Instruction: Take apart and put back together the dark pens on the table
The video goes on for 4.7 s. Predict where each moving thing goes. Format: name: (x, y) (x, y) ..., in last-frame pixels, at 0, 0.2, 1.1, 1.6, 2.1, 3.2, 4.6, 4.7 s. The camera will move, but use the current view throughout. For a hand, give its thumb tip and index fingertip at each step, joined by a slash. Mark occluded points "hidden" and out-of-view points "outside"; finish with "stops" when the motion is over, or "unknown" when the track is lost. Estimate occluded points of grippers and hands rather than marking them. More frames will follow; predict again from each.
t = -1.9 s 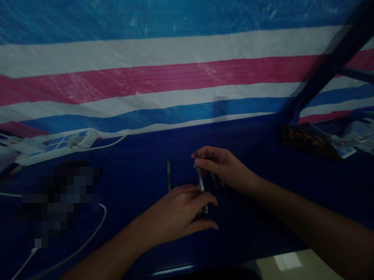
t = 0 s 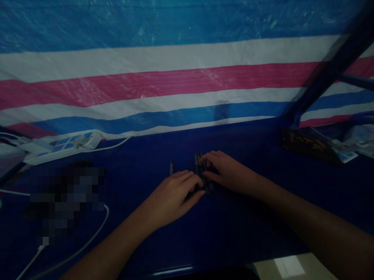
dark gel pen: (171, 169) (171, 169) (201, 171) (211, 177) (199, 168) (197, 164) (195, 158) (196, 156)
left hand: (200, 187)/(199, 189) (181, 172)/(164, 173) (197, 178)/(197, 185) (198, 179)/(193, 202) (190, 171)/(186, 186) (188, 167)/(187, 177) (188, 167)/(193, 165) (187, 167)/(192, 164)
right hand: (205, 173)/(201, 167) (203, 172)/(201, 165) (202, 152)/(217, 173) (201, 172)/(225, 185) (201, 166)/(207, 172) (203, 163)/(204, 154) (207, 152)/(208, 147) (208, 149)/(210, 143)

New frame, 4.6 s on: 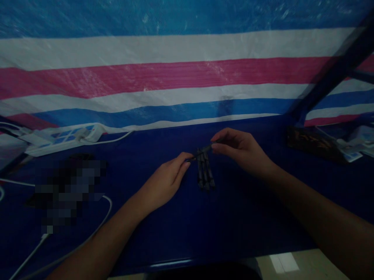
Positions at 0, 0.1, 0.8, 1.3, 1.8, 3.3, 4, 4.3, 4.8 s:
dark gel pen: (199, 153) (200, 151) (199, 159) (200, 163) (201, 163) (209, 183) (208, 182) (209, 181) (209, 185)
left hand: (191, 163)/(195, 161) (190, 163)/(195, 160) (193, 166)/(197, 164) (195, 168)/(198, 167) (195, 168)/(195, 173) (215, 222)/(217, 203) (219, 224)/(213, 202) (221, 222)/(213, 203) (225, 229)/(214, 205)
right hand: (211, 148)/(212, 143) (212, 144)/(214, 139) (206, 158)/(207, 155) (206, 154)/(215, 163) (205, 158)/(211, 162) (207, 150)/(216, 164) (206, 151)/(215, 165) (205, 153)/(213, 166) (204, 154)/(211, 166)

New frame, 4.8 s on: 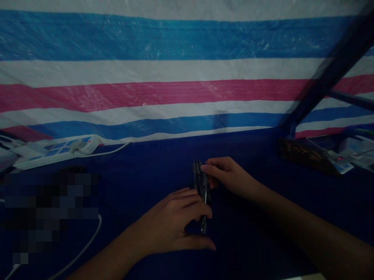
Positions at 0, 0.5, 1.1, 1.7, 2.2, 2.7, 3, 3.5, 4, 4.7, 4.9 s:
dark gel pen: (195, 176) (195, 176) (194, 177) (194, 175) (185, 174) (186, 176) (184, 175) (185, 178) (188, 182) stops
dark gel pen: (205, 199) (198, 189) (190, 178) (190, 175) (182, 175) (182, 178) (180, 177) (180, 179) (184, 184) stops
dark gel pen: (199, 177) (199, 178) (199, 180) (198, 176) (189, 173) (190, 177) (187, 176) (191, 178) (193, 184) stops
dark gel pen: (205, 182) (205, 182) (204, 182) (211, 175) (212, 166) (215, 162) (220, 166) (214, 169) (205, 176) (200, 177) (198, 176)
left hand: (221, 250)/(210, 221) (212, 231)/(204, 208) (198, 218)/(197, 201) (207, 211)/(203, 195) (194, 195)/(191, 192) (198, 198)/(194, 192) (193, 195)/(189, 191) (199, 196)/(194, 196) (195, 189)/(194, 182) (188, 182)/(188, 200) (188, 179)/(188, 191)
right hand: (199, 166)/(207, 179) (202, 163)/(210, 172) (205, 182)/(203, 179) (213, 181)/(206, 175) (208, 172)/(205, 169) (208, 161)/(208, 157) (209, 148)/(211, 166) (207, 151)/(212, 163) (200, 160)/(216, 180) (202, 178)/(212, 176) (201, 169)/(208, 171)

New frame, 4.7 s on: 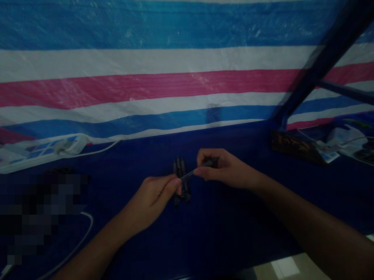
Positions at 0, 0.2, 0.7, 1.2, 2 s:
dark gel pen: (192, 173) (190, 172) (187, 166) (187, 165) (185, 169)
left hand: (180, 179)/(181, 196) (179, 176)/(180, 187) (177, 171)/(184, 174) (172, 173)/(184, 167) (180, 177)/(188, 168)
right hand: (192, 174)/(203, 172) (192, 165)/(199, 167) (193, 168)/(192, 164) (190, 172)/(192, 170) (189, 167)/(189, 165)

